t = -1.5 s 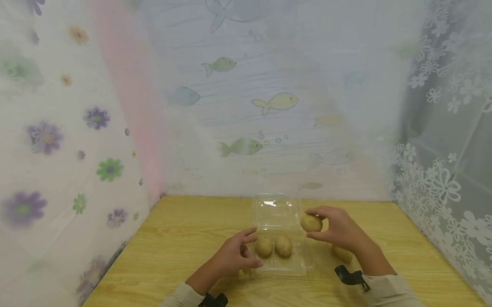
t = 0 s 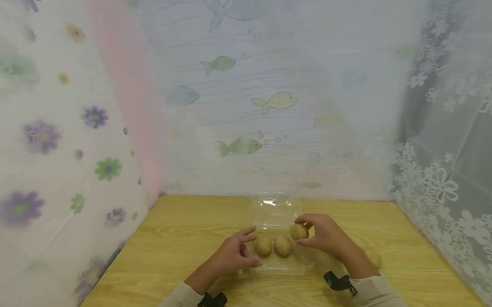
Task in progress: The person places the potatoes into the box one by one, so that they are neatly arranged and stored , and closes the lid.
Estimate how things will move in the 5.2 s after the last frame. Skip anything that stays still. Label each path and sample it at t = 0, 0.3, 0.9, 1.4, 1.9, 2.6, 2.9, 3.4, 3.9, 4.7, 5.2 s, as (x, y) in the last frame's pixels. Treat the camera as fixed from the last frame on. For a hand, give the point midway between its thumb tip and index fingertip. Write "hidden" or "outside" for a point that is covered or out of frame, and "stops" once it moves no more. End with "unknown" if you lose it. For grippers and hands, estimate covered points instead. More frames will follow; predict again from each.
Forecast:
small yellow potato: (299, 232) (298, 234) (296, 238) (296, 238) (296, 239) (296, 243) stops
right hand: (293, 233) (292, 236) (292, 238) (293, 239) (291, 241) (291, 244) (291, 245) (291, 248) (287, 244) stops

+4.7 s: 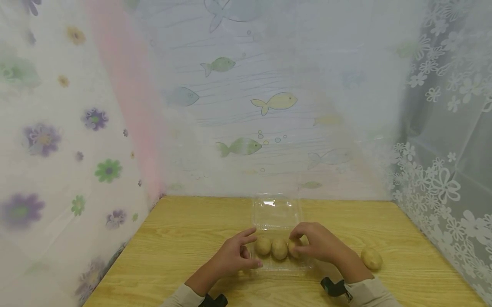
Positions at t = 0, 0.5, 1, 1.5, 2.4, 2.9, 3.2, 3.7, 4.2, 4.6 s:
right hand: (289, 245) (288, 242) (289, 241) (294, 237) (312, 232) (320, 233) (325, 233) (332, 241) (336, 250) (337, 251)

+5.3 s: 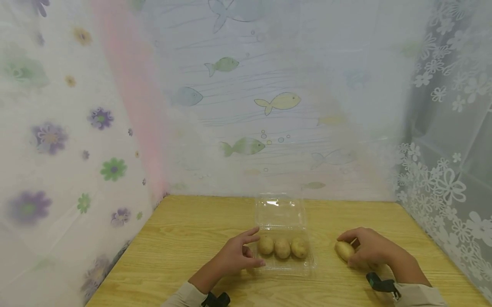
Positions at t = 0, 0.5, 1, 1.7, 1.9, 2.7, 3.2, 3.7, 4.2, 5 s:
small yellow potato: (345, 251) (344, 250) (343, 247) (335, 234) (332, 232) (314, 227) (307, 230) (299, 235) (293, 240) (281, 246)
right hand: (341, 252) (339, 251) (337, 248) (326, 234) (322, 231) (308, 228) (302, 231) (294, 235) (288, 239) (278, 245)

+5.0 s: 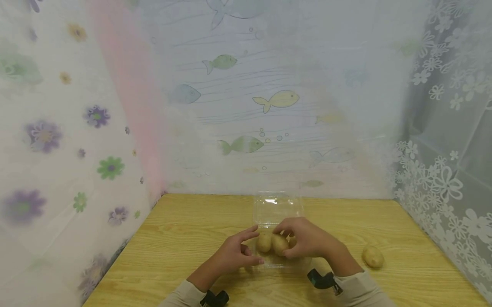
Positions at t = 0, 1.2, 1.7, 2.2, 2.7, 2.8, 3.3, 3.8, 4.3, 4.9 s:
small yellow potato: (280, 244) (272, 253) (270, 256) stops
right hand: (276, 243) (270, 253) (271, 254) (269, 256) (270, 257) (270, 257) (271, 257) (271, 257) (271, 256) (277, 250)

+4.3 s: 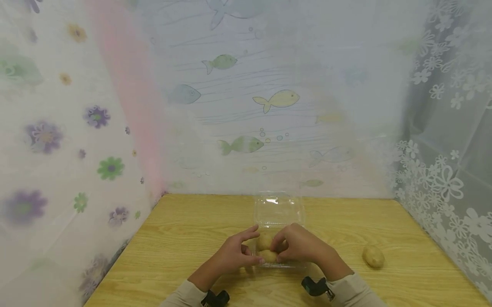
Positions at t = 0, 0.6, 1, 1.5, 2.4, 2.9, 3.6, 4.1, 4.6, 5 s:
right hand: (271, 256) (278, 250) (292, 240) (315, 234) (365, 231) (371, 244) (371, 250) (371, 253) stops

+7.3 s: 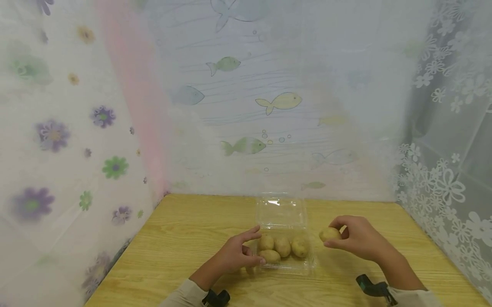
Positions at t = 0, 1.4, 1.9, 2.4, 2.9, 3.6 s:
small yellow potato: (331, 236) (306, 248) (301, 252) (300, 255) stops
right hand: (323, 236) (300, 248) (295, 253) (294, 256) stops

